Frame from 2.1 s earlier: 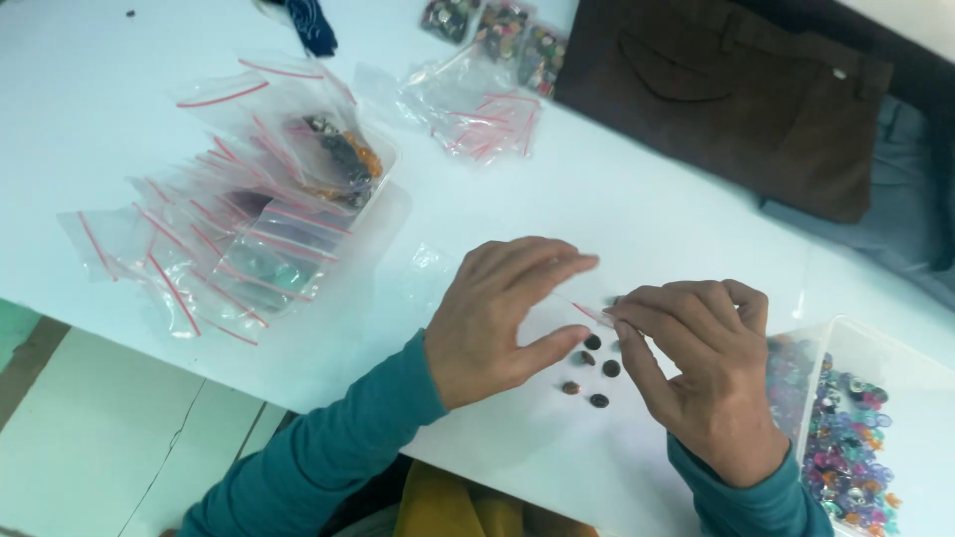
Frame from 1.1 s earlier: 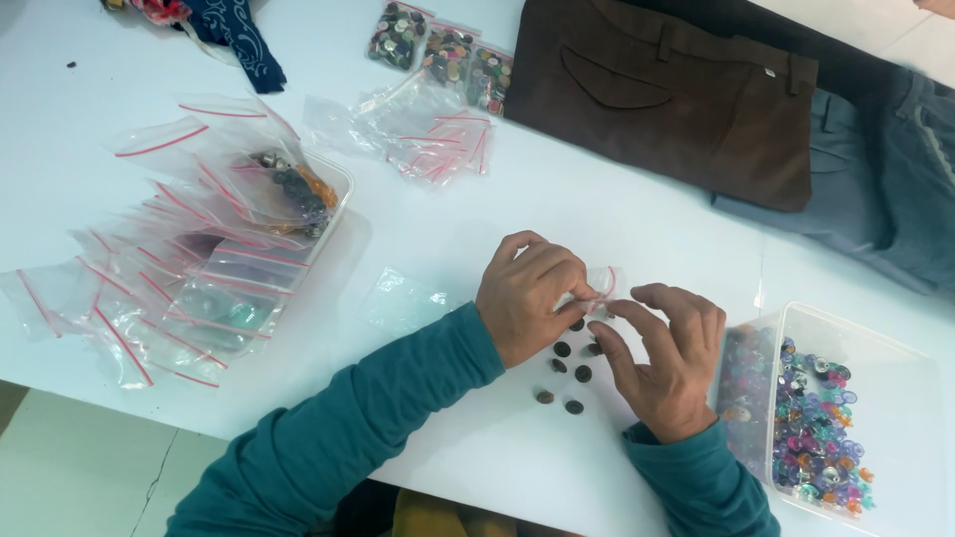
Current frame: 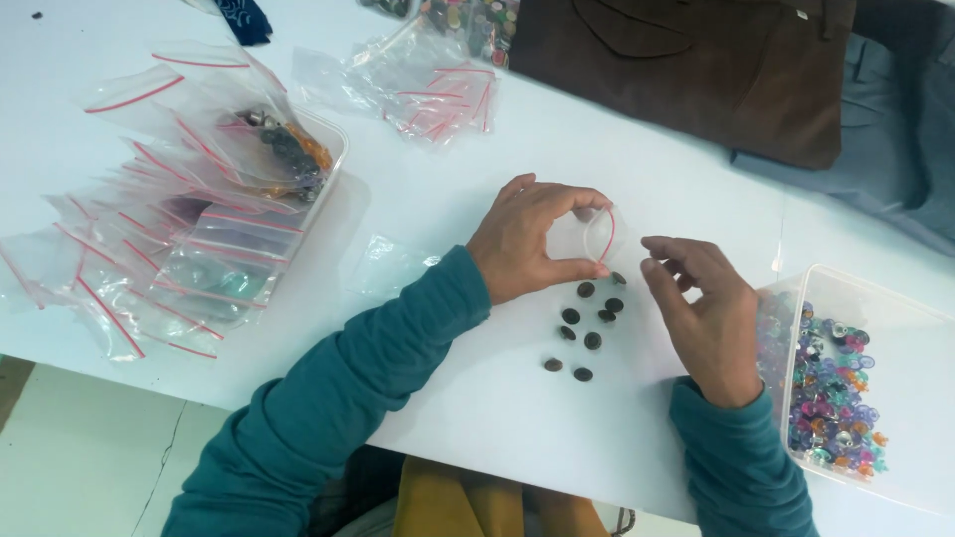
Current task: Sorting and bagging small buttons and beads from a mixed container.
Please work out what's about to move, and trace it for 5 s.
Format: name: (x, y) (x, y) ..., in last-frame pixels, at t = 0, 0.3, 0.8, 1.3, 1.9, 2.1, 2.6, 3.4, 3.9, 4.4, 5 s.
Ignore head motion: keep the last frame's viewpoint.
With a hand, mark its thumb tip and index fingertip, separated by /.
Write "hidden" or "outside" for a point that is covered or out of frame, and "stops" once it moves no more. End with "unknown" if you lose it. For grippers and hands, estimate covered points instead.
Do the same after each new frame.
small clear zip bag with red seal: (583, 239) (585, 239) (588, 244) (588, 253) stops
dark round button: (618, 277) (618, 276) (618, 269) (618, 264) (568, 253) hidden hidden hidden hidden hidden hidden
dark round button: (613, 304) (613, 304) (613, 304) (613, 304) (613, 304) (613, 304) (619, 291) (629, 267) (624, 267) (598, 254) hidden
left hand: (605, 276)/(607, 202) (606, 277)/(605, 206) (606, 282)/(607, 213) (612, 293)/(613, 222) (608, 293)/(613, 226) (605, 296)/(611, 231) (607, 288)/(610, 220) (605, 297)/(611, 235) (603, 297)/(613, 238) (605, 300)/(613, 240) (602, 291)/(607, 233)
right hand: (648, 262)/(651, 244) (611, 282)/(619, 258) (615, 270)/(615, 260) (629, 266)/(629, 256) (639, 264)/(631, 253) (651, 258)/(652, 247) (587, 296)/(583, 287) (634, 274)/(636, 257) (631, 273)/(633, 255) (628, 277)/(635, 254) (575, 323)/(577, 305)

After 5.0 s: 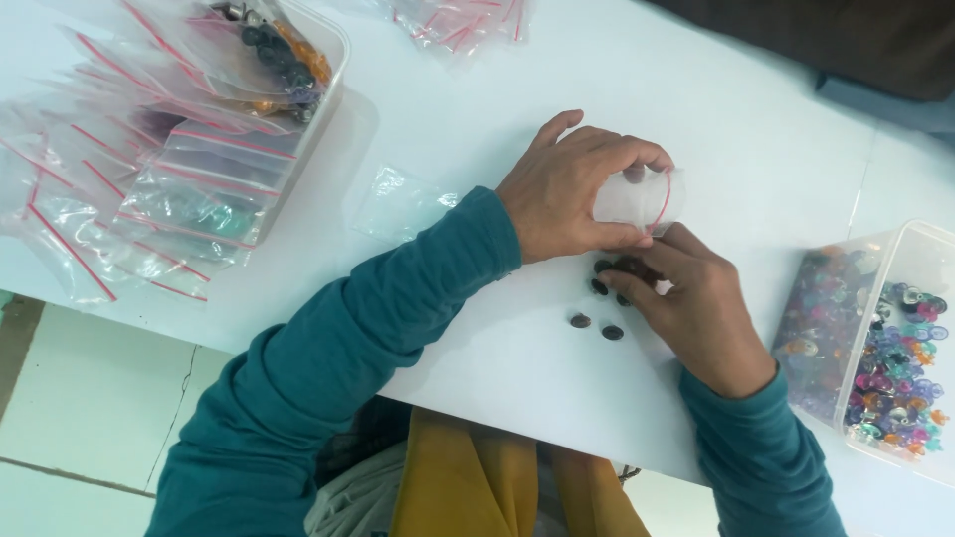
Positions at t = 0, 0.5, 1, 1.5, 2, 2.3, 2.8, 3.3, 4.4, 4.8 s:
dark round button: (628, 265) (666, 251) (714, 233) (687, 228) hidden hidden hidden hidden hidden hidden
dark round button: (604, 267) (633, 255) (696, 227) (654, 212) hidden hidden hidden hidden hidden hidden
dark round button: (598, 286) (598, 286) (598, 286) (598, 286) (598, 286) (598, 286) (588, 292) (677, 251) hidden hidden
dark round button: (624, 298) (624, 298) (624, 298) (624, 298) (624, 298) (624, 298) (657, 281) (698, 259) hidden hidden
right hand: (609, 279)/(613, 258) (627, 260)/(629, 246) (691, 225)/(707, 210) (679, 230)/(703, 198) (708, 226)/(717, 219) (632, 304)/(631, 260) (588, 300)/(581, 281) (674, 264)/(681, 242) (694, 252)/(704, 239) (596, 345)/(576, 298)

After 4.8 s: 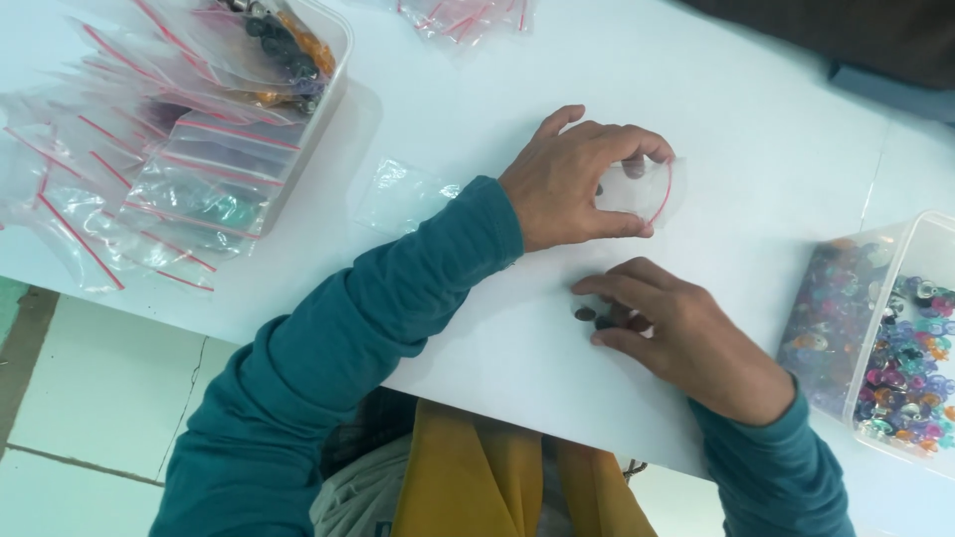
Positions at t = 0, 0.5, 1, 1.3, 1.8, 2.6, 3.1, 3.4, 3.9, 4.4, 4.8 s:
small clear zip bag with red seal: (639, 191) (639, 192) (641, 210) (642, 210) (644, 213) (683, 204) (701, 182) (697, 201) stops
dark round button: (585, 313) (595, 313) (686, 236) (634, 207) hidden hidden hidden hidden hidden hidden hidden
dark round button: (604, 321) (648, 288) (706, 246) (699, 241) hidden hidden hidden hidden hidden hidden hidden
left hand: (648, 236)/(662, 166) (648, 240)/(663, 171) (649, 257)/(667, 187) (648, 254)/(668, 187) (647, 263)/(671, 189) (630, 224)/(654, 200) (646, 194)/(668, 165) (660, 260)/(664, 206) (671, 256)/(658, 219) (667, 206)/(656, 200) (672, 214)/(662, 208)
right hand: (598, 339)/(578, 292) (596, 322)/(579, 305) (678, 244)/(691, 223) (680, 244)/(692, 218) (717, 239)/(693, 223) (711, 219)/(791, 143) (681, 212)/(684, 187) (677, 223)/(685, 216) (657, 224)/(668, 223) (693, 199)/(689, 199) (680, 212)/(676, 217)

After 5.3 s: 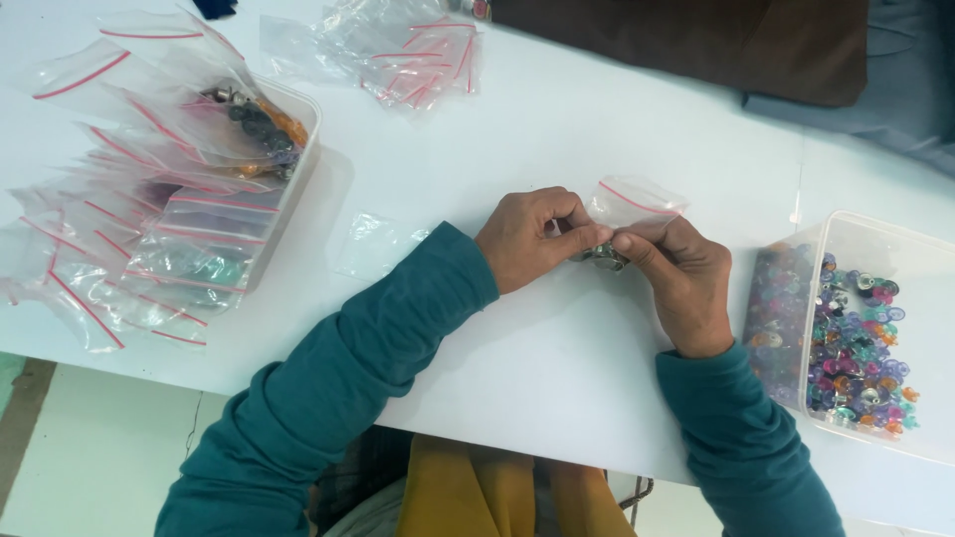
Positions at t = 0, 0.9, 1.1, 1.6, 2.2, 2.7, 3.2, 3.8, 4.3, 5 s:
left hand: (604, 233)/(589, 240) (606, 230)/(591, 234) (601, 218)/(586, 228) (599, 244)/(586, 240) (609, 267)/(592, 257) (611, 253)/(599, 248) (610, 229)/(604, 222) (611, 231)/(607, 225) (609, 227)/(607, 219) (620, 234)/(622, 225)
right hand: (617, 237)/(618, 244) (589, 253)/(607, 246) (588, 254)/(598, 247) (606, 239)/(611, 236) (636, 227)/(640, 228) (632, 229)/(637, 228) (582, 251)/(589, 237) (632, 232)/(638, 231) (645, 223)/(651, 231) (650, 228)/(650, 227)

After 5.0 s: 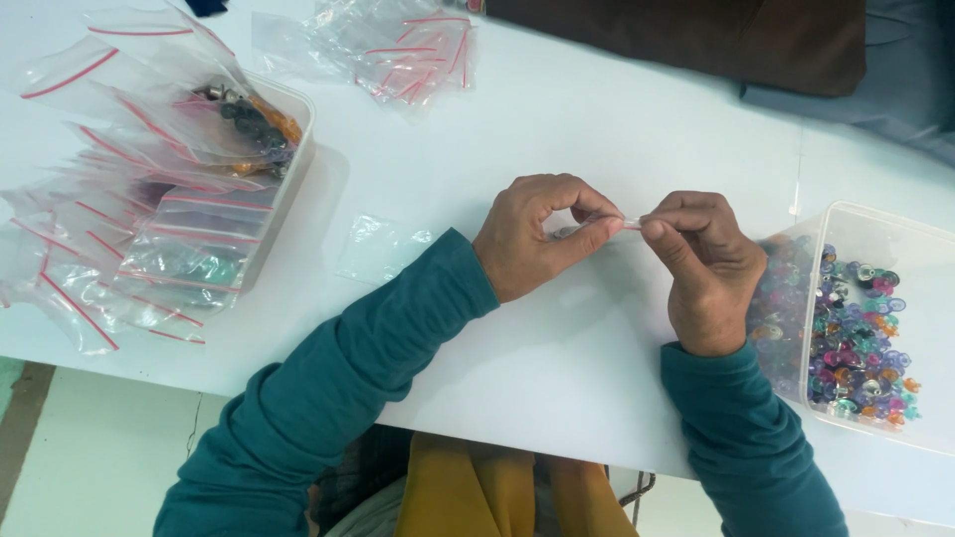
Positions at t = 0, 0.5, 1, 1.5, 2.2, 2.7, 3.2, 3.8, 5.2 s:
small clear zip bag with red seal: (625, 227) (625, 228) (622, 230) (619, 223) (618, 215) (617, 216) (624, 217) (625, 226) (118, 67)
left hand: (616, 228)/(618, 219) (612, 226)/(617, 218) (613, 233)/(616, 227) (606, 212)/(605, 206) (593, 201)/(587, 196) (590, 200)/(584, 199) (594, 208)/(595, 202) (599, 214)/(600, 205) (215, 202)/(220, 169)
right hand: (647, 221)/(648, 220) (652, 220)/(654, 219) (605, 244)/(615, 235) (652, 218)/(652, 214) (665, 215)/(671, 218) (669, 214)/(666, 218) (677, 218)/(677, 217) (587, 244)/(594, 230) (142, 52)/(149, 36)

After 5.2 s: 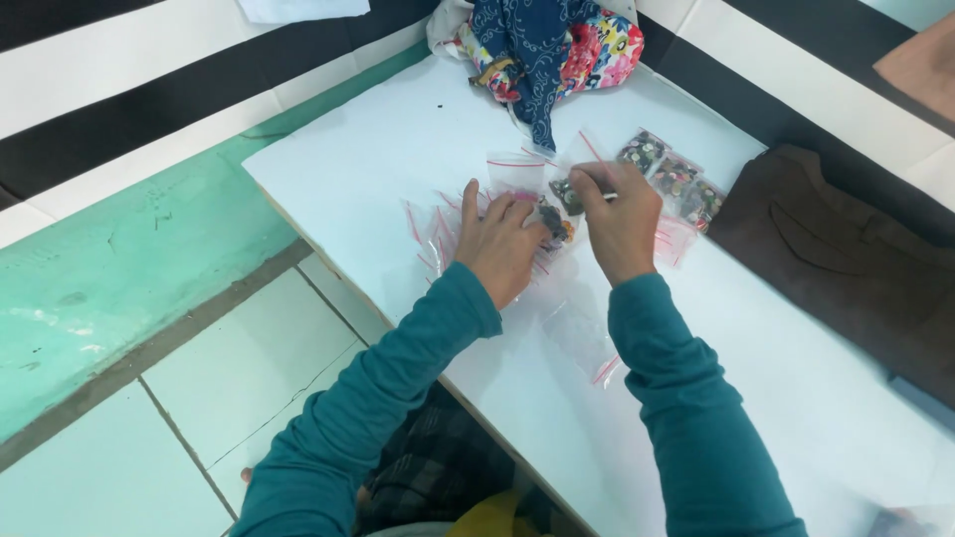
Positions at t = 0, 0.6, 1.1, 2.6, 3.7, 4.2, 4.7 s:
small clear zip bag with red seal: (576, 178) (573, 198) hidden hidden hidden hidden hidden
left hand: (530, 250)/(544, 236) (633, 315)/(651, 309) outside outside outside outside (790, 437)/(794, 425)
right hand: (575, 174)/(579, 169) (707, 278)/(719, 255) outside outside outside outside (816, 460)/(826, 443)

